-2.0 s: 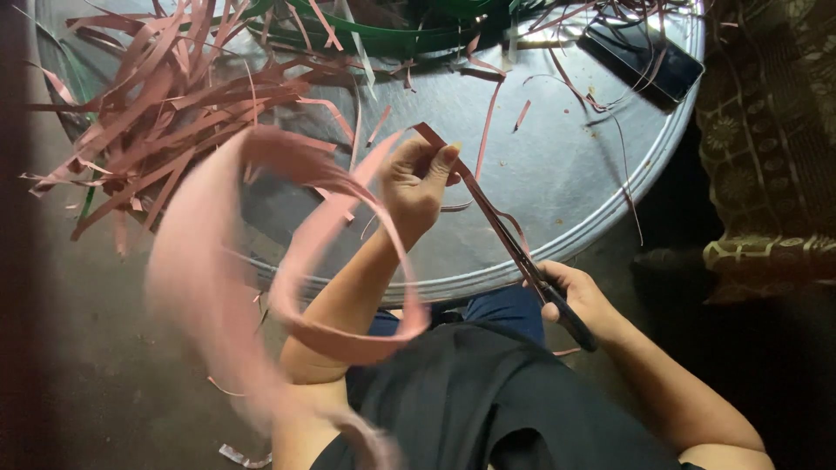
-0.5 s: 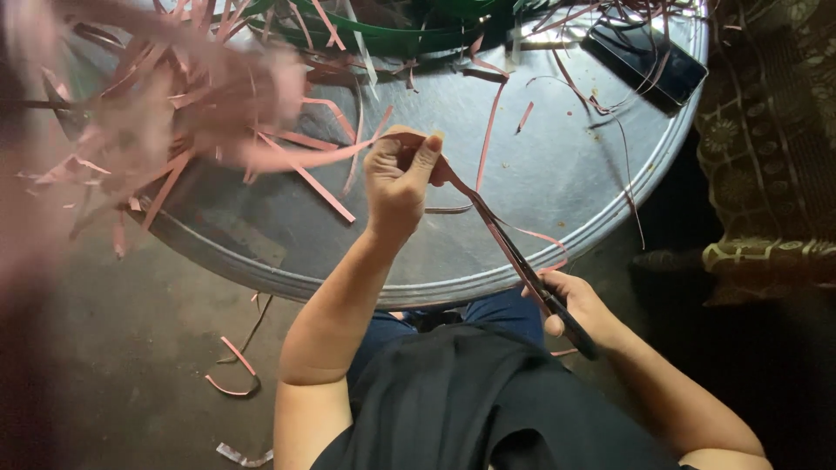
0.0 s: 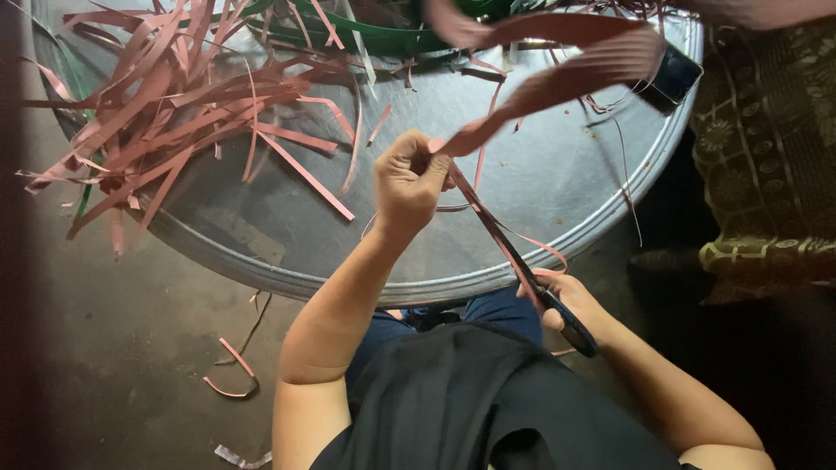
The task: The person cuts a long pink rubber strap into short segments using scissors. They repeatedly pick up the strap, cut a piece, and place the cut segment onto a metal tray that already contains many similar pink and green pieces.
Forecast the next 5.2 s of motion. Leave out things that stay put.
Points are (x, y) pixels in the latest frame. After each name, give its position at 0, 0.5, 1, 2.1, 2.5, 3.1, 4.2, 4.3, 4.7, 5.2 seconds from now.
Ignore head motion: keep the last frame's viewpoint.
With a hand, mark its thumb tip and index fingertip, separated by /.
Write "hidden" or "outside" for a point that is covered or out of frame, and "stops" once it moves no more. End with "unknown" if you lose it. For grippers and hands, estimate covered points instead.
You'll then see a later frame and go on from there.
black scissors: (536, 287) (534, 284) (526, 280) (523, 273) (528, 281) (539, 282) (528, 272) (528, 272) (528, 279) (529, 280)
long pink strap: (465, 138) (422, 122) (463, 148) (470, 154) (430, 133) (440, 137) (448, 142) (448, 142) (421, 131) (433, 135)
left hand: (450, 143)/(447, 164) (448, 141)/(447, 160) (451, 148)/(447, 166) (457, 154)/(455, 167) (450, 138)/(452, 148) (461, 148)/(456, 165) (471, 155)/(469, 173) (472, 154)/(469, 171) (443, 135)/(445, 149) (457, 144)/(455, 154)
right hand: (547, 322)/(523, 298) (540, 322)/(531, 304) (533, 313)/(522, 298) (529, 307)/(519, 299) (532, 315)/(526, 302) (544, 315)/(533, 295) (532, 311)/(530, 300) (531, 308)/(529, 298) (534, 318)/(526, 303) (557, 335)/(520, 301)

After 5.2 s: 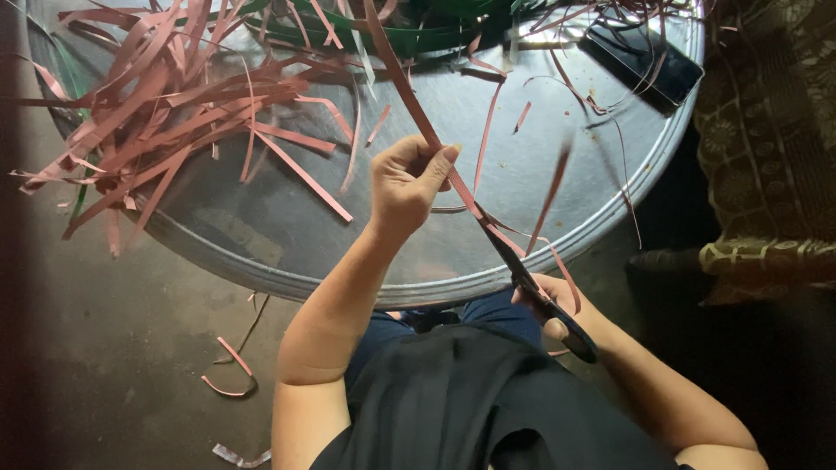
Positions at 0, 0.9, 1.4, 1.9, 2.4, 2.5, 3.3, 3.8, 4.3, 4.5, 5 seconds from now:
long pink strap: (431, 137) (436, 144) (436, 149) (432, 144) (431, 144) (430, 143) (417, 138) (419, 138) (421, 139) (446, 156) (450, 157)
left hand: (456, 147)/(454, 156) (461, 155)/(463, 161) (459, 156)/(463, 159) (457, 155)/(460, 159) (455, 147)/(457, 162) (455, 147)/(457, 161) (436, 142)/(441, 144) (439, 146)/(444, 146) (441, 146)/(446, 149) (467, 160)/(466, 168) (476, 164)/(471, 180)
right hand: (556, 338)/(519, 303) (551, 336)/(525, 308) (537, 326)/(525, 303) (548, 334)/(526, 307) (538, 325)/(523, 304) (524, 319)/(523, 310) (554, 337)/(524, 295) (558, 339)/(530, 299) (568, 341)/(532, 303) (563, 337)/(528, 297) (560, 333)/(521, 294)

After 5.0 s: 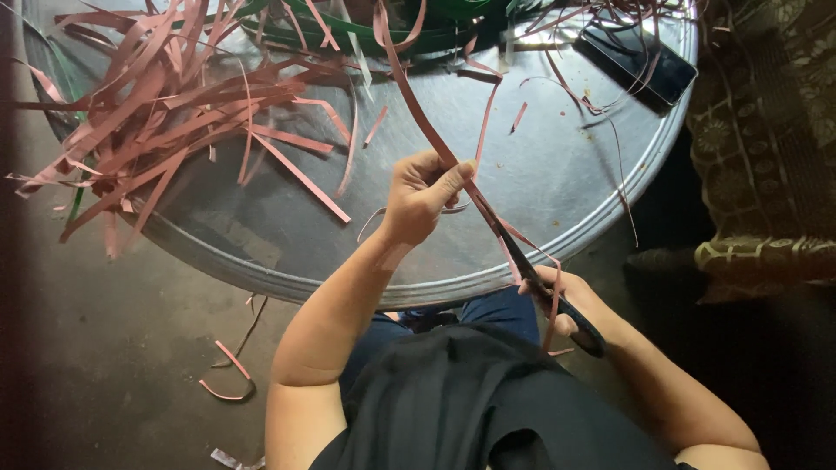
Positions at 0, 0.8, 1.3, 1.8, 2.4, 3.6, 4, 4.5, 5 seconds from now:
long pink strap: (448, 158) (450, 159) (452, 161) (455, 171) (466, 187) (468, 189) (447, 182) (456, 180) (456, 179)
left hand: (474, 164)/(469, 180) (474, 163)/(470, 180) (477, 164)/(471, 183) (455, 147)/(458, 153) (468, 165)/(467, 167) (469, 167)/(468, 173) (434, 143)/(440, 133) (454, 153)/(455, 147) (458, 151)/(457, 147)
right hand: (559, 331)/(519, 294) (540, 319)/(517, 298) (539, 315)/(526, 296) (535, 318)/(528, 299) (563, 335)/(526, 297) (534, 319)/(529, 299) (531, 322)/(529, 302) (553, 331)/(519, 294) (546, 328)/(518, 295)

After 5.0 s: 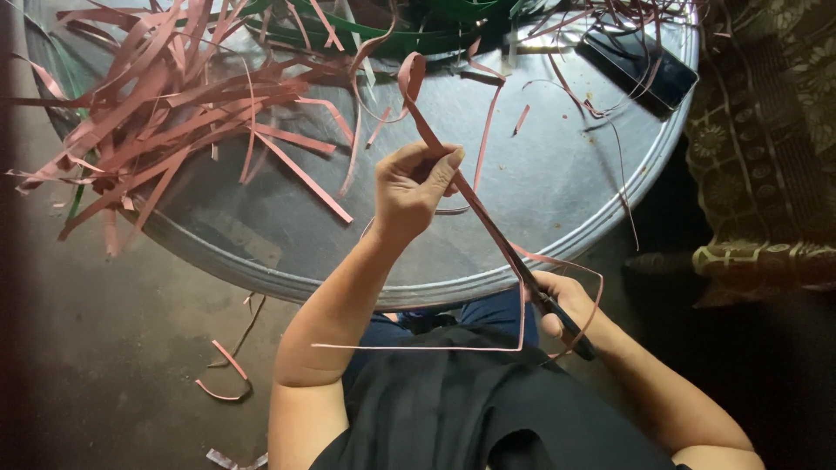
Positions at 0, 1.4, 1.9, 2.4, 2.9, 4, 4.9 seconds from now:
black scissors: (536, 290) (535, 294) (536, 294) (533, 290) (526, 289) (535, 284) (525, 275)
long pink strap: (460, 181) (454, 185) (462, 186) (460, 186) (435, 193) (460, 191) (477, 196)
left hand: (461, 154)/(461, 150) (446, 151)/(441, 142) (456, 159)/(455, 154) (454, 159)/(455, 152) (419, 139)/(420, 118) (440, 144)/(442, 137) (475, 173)/(475, 182)
right hand: (548, 331)/(520, 297) (553, 332)/(519, 302) (552, 333)/(520, 299) (540, 318)/(518, 297) (530, 324)/(520, 305) (551, 339)/(525, 296) (527, 304)/(523, 289)

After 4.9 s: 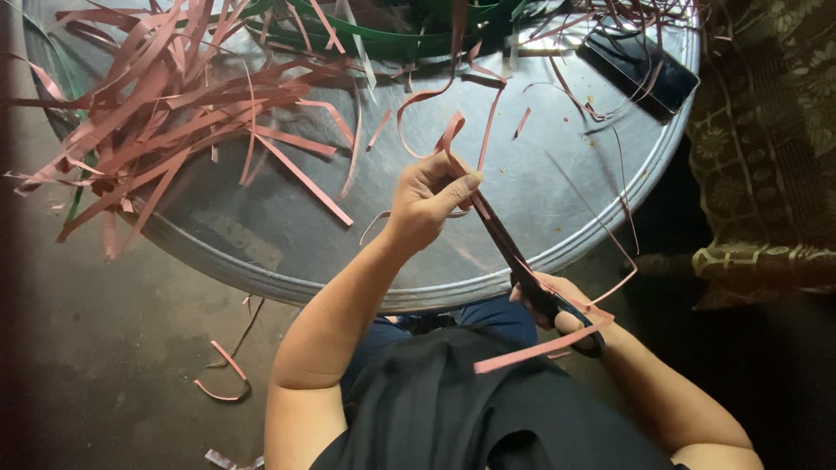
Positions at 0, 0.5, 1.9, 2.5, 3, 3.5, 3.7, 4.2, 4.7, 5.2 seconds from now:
black scissors: (525, 277) (525, 280) (526, 296) stops
long pink strap: (477, 198) (479, 203) (459, 200) (466, 200) (466, 199) (467, 200) (469, 202) (471, 201) (468, 200) (461, 201)
left hand: (475, 176)/(475, 185) (473, 177)/(477, 182) (447, 157)/(435, 133) (460, 174)/(449, 152) (462, 175)/(453, 156) (464, 175)/(458, 165) (464, 175)/(460, 169) (473, 180)/(470, 174) (468, 172)/(477, 157) (449, 159)/(447, 119)
right hand: (526, 306)/(522, 291) (547, 315)/(526, 300) (527, 326)/(530, 320) (559, 333)/(523, 310) (542, 328)/(530, 315) (546, 332)/(520, 312) (550, 328)/(518, 305) (535, 320)/(517, 301) (537, 325)/(522, 308) (548, 335)/(524, 313)

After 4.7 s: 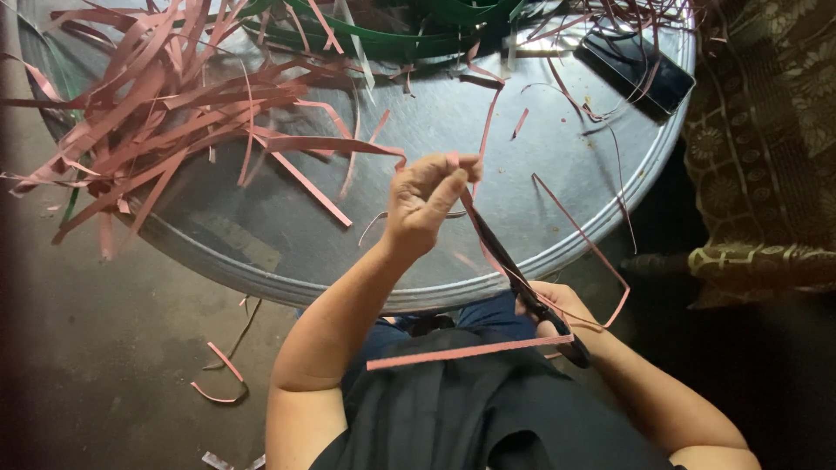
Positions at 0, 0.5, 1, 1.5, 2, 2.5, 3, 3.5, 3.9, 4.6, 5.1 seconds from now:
left hand: (468, 175)/(477, 160) (449, 162)/(447, 122) (457, 172)/(443, 120) (469, 181)/(460, 130) (472, 183)/(463, 135) (463, 172)/(452, 126) (425, 144)/(419, 139) (444, 157)/(427, 135) (439, 148)/(421, 108) (458, 169)/(437, 127) (467, 178)/(448, 137)
right hand: (537, 326)/(521, 310) (547, 336)/(523, 314) (552, 335)/(522, 310) (531, 300)/(519, 297) (533, 308)/(520, 297) (519, 322)/(532, 311) (526, 335)/(528, 309) (519, 321)/(529, 296) (513, 320)/(532, 295) (533, 336)/(525, 297) (549, 336)/(511, 292)

